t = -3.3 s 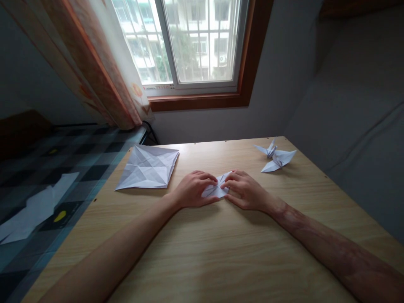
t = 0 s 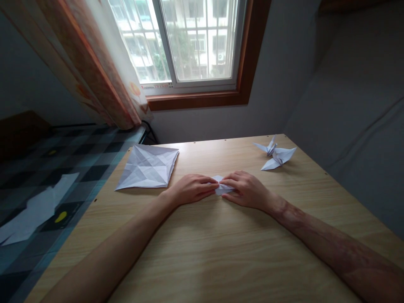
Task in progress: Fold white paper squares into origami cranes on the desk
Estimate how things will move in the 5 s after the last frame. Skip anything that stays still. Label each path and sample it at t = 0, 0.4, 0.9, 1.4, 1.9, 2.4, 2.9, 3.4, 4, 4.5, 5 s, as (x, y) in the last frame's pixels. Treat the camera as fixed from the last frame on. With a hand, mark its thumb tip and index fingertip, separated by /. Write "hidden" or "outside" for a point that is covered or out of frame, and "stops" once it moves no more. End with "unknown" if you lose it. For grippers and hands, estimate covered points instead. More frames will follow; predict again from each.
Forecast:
left hand: (212, 192)/(219, 188) (207, 190)/(218, 187) (211, 192)/(216, 188) (210, 188)/(217, 185) (215, 180)/(217, 181) (214, 182)/(216, 180) (217, 192)/(218, 188) (217, 188)/(215, 189) (212, 186)/(219, 189) (217, 195)/(219, 192) (216, 192)/(221, 188)
right hand: (224, 196)/(220, 187) (227, 192)/(220, 188) (227, 190)/(222, 190) (228, 186)/(225, 186) (231, 178)/(227, 177) (229, 177)/(227, 174) (228, 189)/(225, 188) (227, 186)/(227, 189) (228, 185)/(224, 187) (227, 187)/(221, 174) (229, 184)/(220, 175)

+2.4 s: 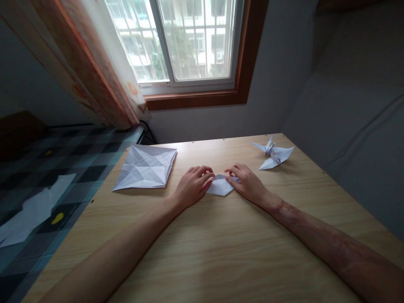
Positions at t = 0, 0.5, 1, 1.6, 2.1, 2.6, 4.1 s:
left hand: (212, 182)/(215, 180) (215, 192)/(217, 188) (215, 188)/(214, 189) (211, 186)/(217, 189) (215, 195)/(217, 192) (215, 192)/(219, 188) (213, 186)/(220, 184)
right hand: (227, 177)/(225, 174) (226, 189)/(223, 188) (225, 186)/(225, 189) (226, 185)/(222, 187) (226, 187)/(219, 174) (227, 184)/(218, 175) (227, 188)/(222, 186)

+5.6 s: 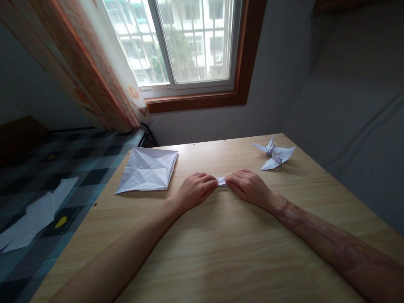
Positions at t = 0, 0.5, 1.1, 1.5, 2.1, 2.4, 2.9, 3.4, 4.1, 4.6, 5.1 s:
left hand: (216, 188)/(218, 187) (218, 188)/(219, 188) (219, 184)/(218, 185) (220, 187)/(221, 186) (217, 184)/(220, 185) (219, 187)/(219, 188) (220, 189)/(219, 190) (218, 184)/(218, 186) (221, 177)/(215, 179) (225, 182)/(222, 182) (225, 183)/(222, 181)
right hand: (228, 184)/(226, 185) (228, 184)/(226, 186) (228, 181)/(226, 183) (227, 183)/(227, 183) (227, 183)/(228, 184) (229, 184)/(228, 186) (228, 188)/(230, 191) (229, 182)/(229, 181) (224, 179)/(223, 181) (225, 179)/(229, 177) (224, 181)/(224, 183)

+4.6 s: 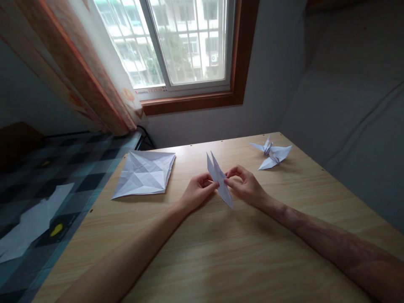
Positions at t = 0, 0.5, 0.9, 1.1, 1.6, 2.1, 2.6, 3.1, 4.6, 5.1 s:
partly folded white origami paper: (219, 179) (218, 182) (220, 183) (219, 183) (220, 185) (220, 185) (220, 185) (222, 196) (218, 210) (218, 212)
left hand: (223, 184)/(220, 183) (223, 184)/(221, 183) (225, 185)/(224, 182) (225, 186)/(224, 182) (226, 186)/(216, 191) (222, 183)/(215, 184) (221, 182)/(215, 185) (223, 185)/(216, 188) (221, 181)/(220, 188) (220, 180)/(219, 186)
right hand: (224, 180)/(228, 178) (222, 182)/(222, 184) (221, 185)/(223, 184) (220, 184)/(221, 186) (220, 184)/(222, 187) (223, 182)/(225, 181) (223, 183)/(224, 174) (220, 187)/(222, 193) (217, 195)/(223, 204) (216, 198)/(222, 204)

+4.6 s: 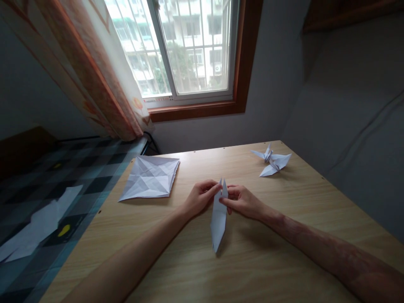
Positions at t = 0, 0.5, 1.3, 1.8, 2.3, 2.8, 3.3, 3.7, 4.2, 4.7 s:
partly folded white origami paper: (220, 215) (219, 217) (222, 197) (226, 189) (236, 179) (230, 184) (222, 195) (219, 192) (221, 197) (216, 189)
left hand: (222, 186)/(222, 193) (221, 185)/(221, 191) (225, 190)/(224, 193) (227, 196)/(224, 197) (226, 191)/(222, 202) (216, 180)/(211, 191) (225, 193)/(223, 188) (222, 190)/(223, 186) (224, 192)/(220, 193) (217, 182)/(213, 188)
right hand: (219, 200)/(225, 209) (218, 203)/(224, 209) (225, 186)/(227, 192) (226, 184)/(228, 187) (238, 172)/(240, 177) (232, 177)/(235, 184) (224, 188)/(224, 191) (231, 180)/(232, 177) (228, 183)/(232, 174) (221, 202)/(215, 194)

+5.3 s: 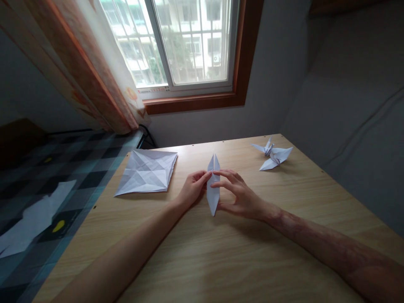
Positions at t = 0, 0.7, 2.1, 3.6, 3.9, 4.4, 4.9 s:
partly folded white origami paper: (213, 183) (218, 189) (227, 198) (215, 185) (216, 187) (219, 187) (221, 178)
left hand: (214, 174)/(214, 181) (219, 179)/(217, 187) (227, 192)/(220, 200) (217, 179)/(213, 178) (220, 182)/(213, 182) (219, 180)/(211, 183) (222, 185)/(219, 186)
right hand: (216, 206)/(211, 188) (221, 192)/(215, 189) (223, 183)/(227, 190) (221, 193)/(214, 188) (221, 191)/(218, 191) (221, 192)/(217, 191) (222, 184)/(226, 187)

